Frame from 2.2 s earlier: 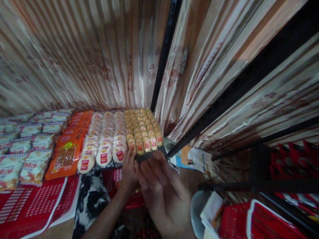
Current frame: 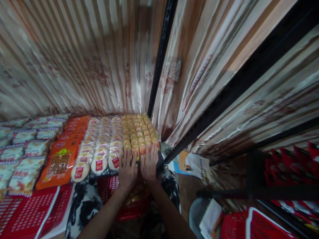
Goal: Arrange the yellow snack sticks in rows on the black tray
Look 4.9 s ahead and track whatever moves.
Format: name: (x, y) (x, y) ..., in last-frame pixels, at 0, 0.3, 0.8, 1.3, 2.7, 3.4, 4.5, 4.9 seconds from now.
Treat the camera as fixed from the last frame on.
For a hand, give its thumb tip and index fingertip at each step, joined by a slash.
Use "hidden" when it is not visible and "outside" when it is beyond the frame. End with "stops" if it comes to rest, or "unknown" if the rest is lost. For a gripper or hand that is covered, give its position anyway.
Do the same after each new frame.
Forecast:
left hand: (137, 165)/(136, 154) (137, 173)/(136, 162) (137, 157)/(137, 146) (138, 154)/(137, 143) (134, 139)/(129, 132) (133, 133)/(129, 129) (131, 132)/(128, 128) (134, 141)/(132, 133)
right hand: (143, 156)/(147, 146) (141, 169)/(145, 157) (145, 149)/(149, 140) (144, 148)/(148, 139) (148, 130)/(149, 125) (144, 127)/(146, 124) (135, 129)/(135, 124) (140, 134)/(140, 127)

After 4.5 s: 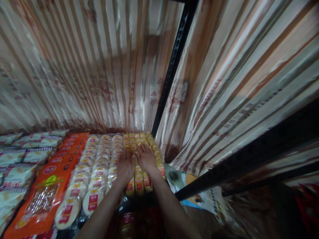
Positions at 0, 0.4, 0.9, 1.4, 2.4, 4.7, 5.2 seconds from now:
left hand: (133, 157)/(130, 150) (137, 170)/(135, 158) (140, 206)/(142, 190) (139, 207)/(140, 191) (142, 215)/(144, 198) unknown
right hand: (137, 152)/(137, 145) (144, 160)/(144, 151) (154, 187)/(160, 173) (149, 189)/(155, 175) (151, 193)/(150, 187) unknown

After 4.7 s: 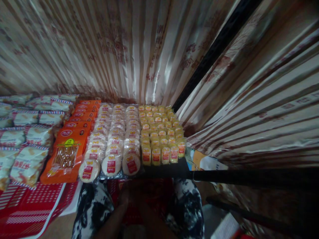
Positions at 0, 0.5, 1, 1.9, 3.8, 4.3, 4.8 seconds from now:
yellow snack pack with red label: hidden hidden (139, 190) (155, 204) (160, 191) (162, 192) (167, 193)

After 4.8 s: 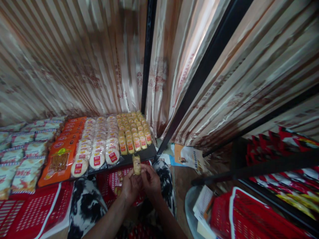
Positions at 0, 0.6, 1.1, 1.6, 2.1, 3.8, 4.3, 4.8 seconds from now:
yellow snack pack with red label: (137, 165) (139, 162) (141, 163) (143, 158) (146, 149) (148, 142) stops
left hand: (136, 168)/(140, 168) (142, 168)/(139, 166) (142, 166)/(139, 165) (144, 161)/(142, 161) (147, 151)/(146, 150) unknown
right hand: (144, 170)/(139, 166) (143, 171)/(143, 164) (146, 169)/(145, 163) (147, 165)/(148, 155) (147, 160)/(153, 147) (150, 153)/(152, 144) stops

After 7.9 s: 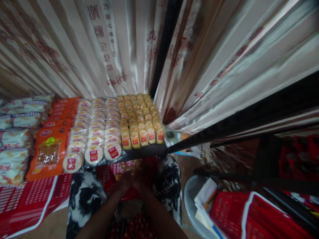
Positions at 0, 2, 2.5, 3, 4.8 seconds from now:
yellow snack pack with red label: hidden (132, 173) (132, 178) (134, 180) (136, 180)

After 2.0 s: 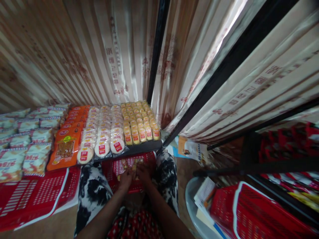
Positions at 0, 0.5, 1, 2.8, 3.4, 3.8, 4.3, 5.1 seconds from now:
yellow snack pack with red label: (134, 169) (134, 171) (136, 172) (137, 170) (139, 166) (140, 165) (144, 160) (150, 142)
left hand: (135, 170)/(135, 171) (135, 168)/(137, 169) (134, 170)/(137, 170) (138, 170)/(137, 173) (140, 170)/(137, 170) (141, 170)/(137, 167) (142, 164)/(141, 161) (149, 147)/(148, 145)
right hand: (135, 168)/(135, 168) (137, 167)/(137, 168) (140, 166)/(139, 165) (139, 173)/(137, 170) (142, 172)/(140, 168) (145, 172)/(142, 166) (149, 165)/(147, 159) (152, 156)/(153, 146)

